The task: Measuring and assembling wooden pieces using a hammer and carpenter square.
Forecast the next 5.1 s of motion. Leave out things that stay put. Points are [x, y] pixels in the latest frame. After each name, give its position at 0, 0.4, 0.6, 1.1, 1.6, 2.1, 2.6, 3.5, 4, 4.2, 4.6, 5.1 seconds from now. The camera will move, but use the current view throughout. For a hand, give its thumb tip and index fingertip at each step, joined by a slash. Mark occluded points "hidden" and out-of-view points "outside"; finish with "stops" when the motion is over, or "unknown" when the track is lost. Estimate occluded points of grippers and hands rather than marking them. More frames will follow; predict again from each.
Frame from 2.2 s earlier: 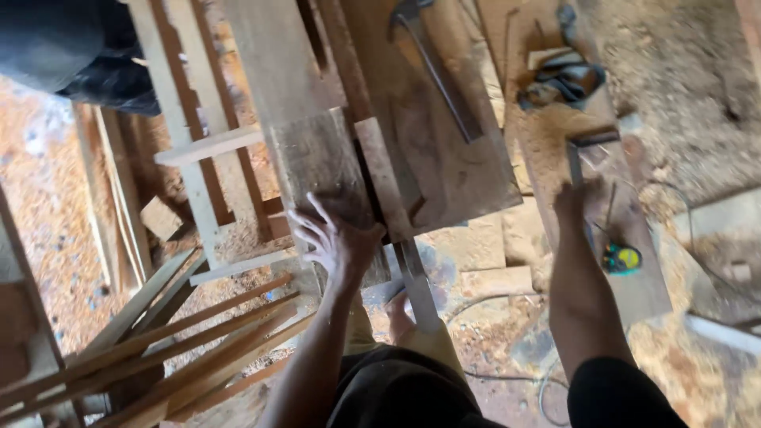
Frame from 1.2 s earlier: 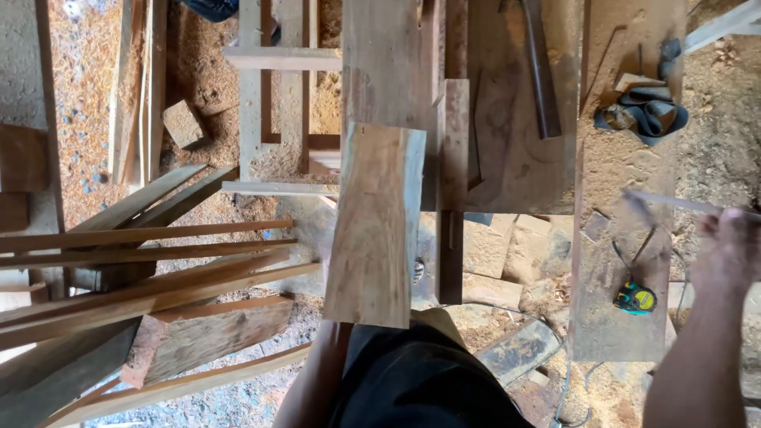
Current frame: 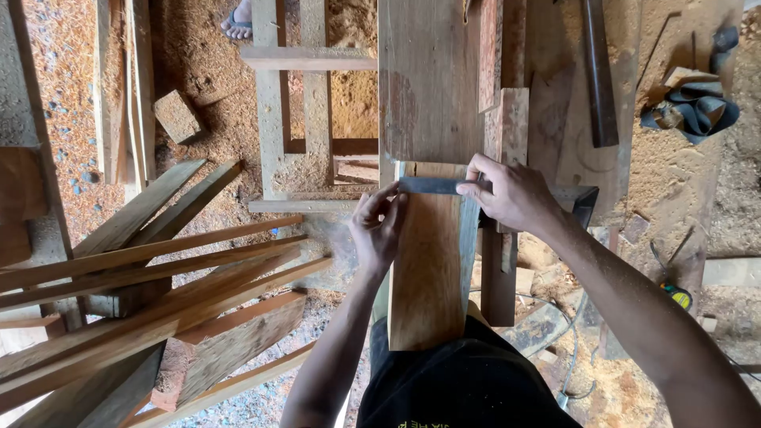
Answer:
thick wooden block: [429, 256] [431, 250] [431, 249] [429, 243] [429, 243] [430, 243] [433, 248] [408, 231] [382, 213] [393, 203] [447, 205] [456, 217]
black carpenter square: [523, 193] [527, 191] [527, 194] [525, 192] [526, 192] [527, 193] [541, 175] [696, 215] [701, 219] stops
left hand: [400, 198]/[395, 184] [402, 195]/[401, 185] [401, 193]/[402, 187] [399, 190]/[399, 184] [400, 190]/[399, 176] [398, 191]/[398, 177] [408, 225]/[375, 195] [415, 269]/[377, 270] [418, 262]/[361, 245] [428, 250]/[381, 246] [453, 240]/[390, 213] [484, 245]/[403, 205]
right hand: [460, 190]/[478, 184] [460, 188]/[480, 177] [460, 187]/[479, 179] [455, 185]/[479, 179] [457, 185]/[478, 182] [455, 185]/[478, 180] [574, 186]/[570, 174] [667, 264]/[704, 250] [479, 252]/[511, 230] [439, 267]/[474, 241] [425, 316]/[464, 276] [469, 298]/[445, 277]

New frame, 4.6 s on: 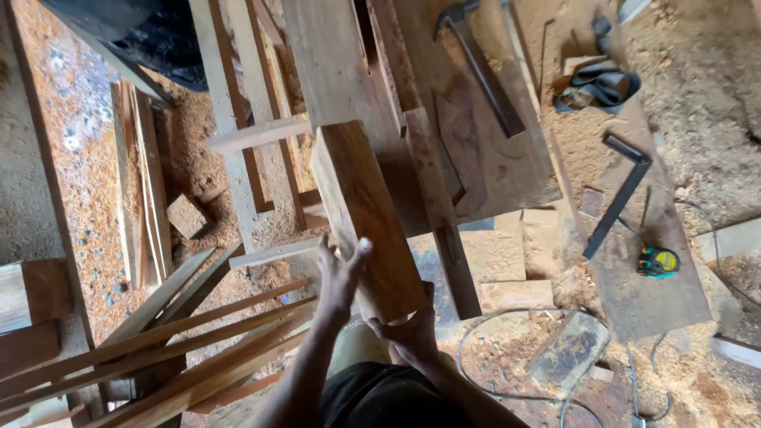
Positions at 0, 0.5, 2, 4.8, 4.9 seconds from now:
thick wooden block: [366, 220] [381, 230] [383, 167] [378, 144] [374, 146]
left hand: [368, 244]/[323, 239] [407, 246]/[330, 228] [373, 158]/[339, 141] [388, 172]/[343, 154] [385, 178]/[347, 160]
right hand: [373, 324]/[402, 280] [416, 301]/[396, 290] [434, 241]/[422, 208] unknown

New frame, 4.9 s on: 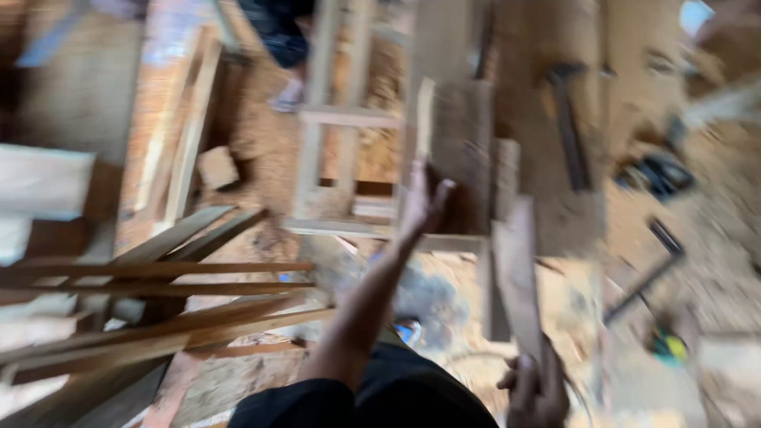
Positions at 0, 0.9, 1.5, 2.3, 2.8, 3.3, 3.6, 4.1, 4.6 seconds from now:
notched wooden push stick: hidden [510, 286] [514, 269] [510, 280] [509, 280] [535, 258] [528, 257] [567, 198] [576, 188]
left hand: [455, 188]/[425, 161] [462, 182]/[429, 150] [459, 181]/[427, 149] [460, 179]/[429, 146] [459, 178]/[428, 147] [467, 140]/[435, 114] [468, 144]/[438, 117] [463, 144]/[434, 120] [460, 144]/[436, 119]

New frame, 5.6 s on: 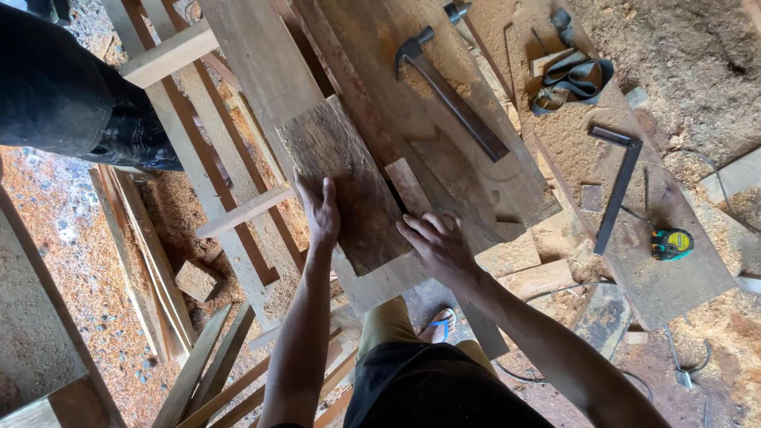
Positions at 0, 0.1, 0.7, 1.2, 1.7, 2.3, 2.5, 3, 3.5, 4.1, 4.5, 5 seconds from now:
thick wooden block: [345, 185] [344, 185] [343, 179] [340, 175] [337, 173] [333, 169] [332, 164] [327, 163] [326, 161] [323, 153] stops
left hand: [328, 178]/[294, 165] [328, 177]/[293, 164] [326, 170]/[290, 159] [323, 167]/[288, 157] [321, 163]/[285, 153] [318, 158]/[281, 148] [315, 155]/[279, 148] [314, 153]/[276, 143] [311, 147]/[275, 140] [308, 138]/[273, 131] [314, 137]/[273, 128] [356, 221]/[330, 172]
right hand: [410, 255]/[401, 223] [410, 253]/[400, 222] [406, 248]/[397, 215] [403, 244]/[393, 212] [398, 241]/[391, 208] [395, 235]/[386, 203] [395, 231]/[384, 201] [386, 228]/[374, 199] [385, 223]/[374, 194] [382, 217]/[370, 187] [383, 211]/[374, 180] [413, 229]/[415, 189]

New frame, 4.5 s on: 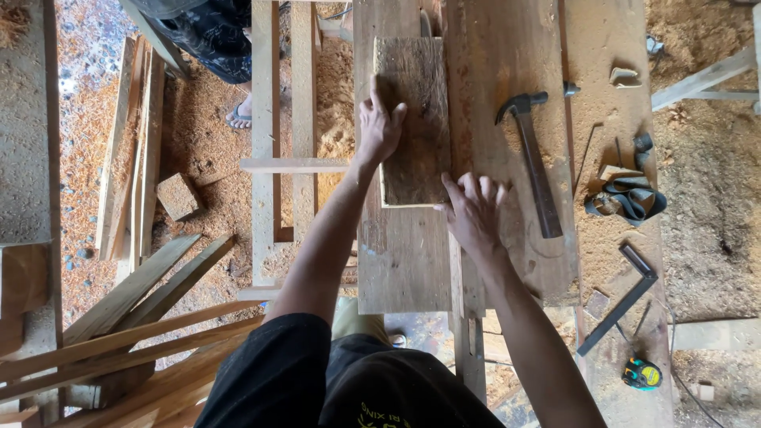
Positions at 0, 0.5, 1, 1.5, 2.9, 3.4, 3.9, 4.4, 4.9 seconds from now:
thick wooden block: [413, 122] [412, 121] [413, 113] [410, 106] [401, 98] [398, 100] [398, 97] [397, 88] [399, 79]
notched wooden push stick: [515, 241] [515, 241] [505, 249] [503, 246] [457, 200] [455, 196] [454, 189] [454, 179] [457, 167]
left hand: [406, 105]/[369, 76] [402, 203]/[407, 146] [398, 200]/[404, 138] [396, 192]/[403, 131] [398, 186]/[401, 123] [396, 183]/[400, 122] [396, 179]/[400, 118] [397, 173]/[399, 111] [398, 164]/[400, 102]
right hand: [436, 206]/[444, 174] [458, 236]/[481, 202] [503, 291]/[525, 270] [507, 315]/[499, 306] [474, 226]/[473, 202] [475, 220]/[478, 201] [473, 213]/[478, 196] [475, 200]/[480, 183] [476, 189]/[481, 173]

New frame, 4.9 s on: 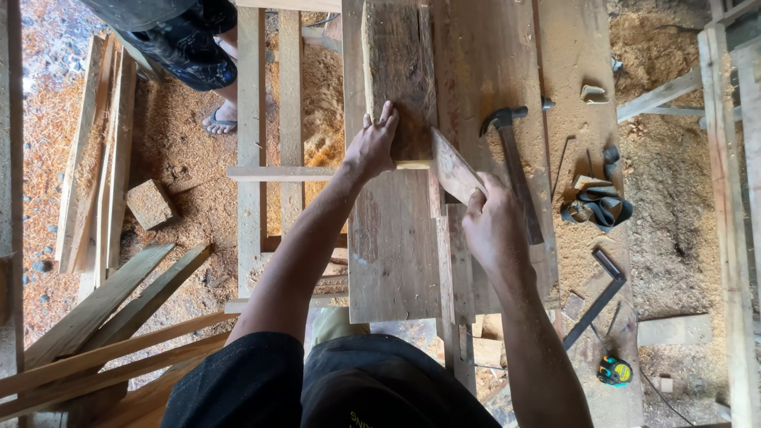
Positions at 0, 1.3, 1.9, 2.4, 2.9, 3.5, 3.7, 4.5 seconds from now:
thick wooden block: [398, 84] [396, 72] [396, 69] [395, 65] [397, 55] [394, 39] [395, 32] outside
notched wooden push stick: [458, 171] [454, 145] [455, 138] [455, 132] [454, 124] [452, 105] [453, 79] outside
left hand: [390, 168]/[394, 108] [392, 152]/[395, 91] [391, 149]/[395, 89] [391, 145]/[395, 83] [391, 138]/[395, 76] [393, 125]/[398, 64] [393, 123]/[397, 61] [354, 53]/[349, 15]
right hand: [477, 193]/[479, 178] [475, 162]/[474, 150] [476, 155]/[473, 147] [476, 146]/[473, 142] [478, 137]/[474, 136] [475, 118]/[475, 112] [476, 86]/[475, 83] [562, 1]/outside

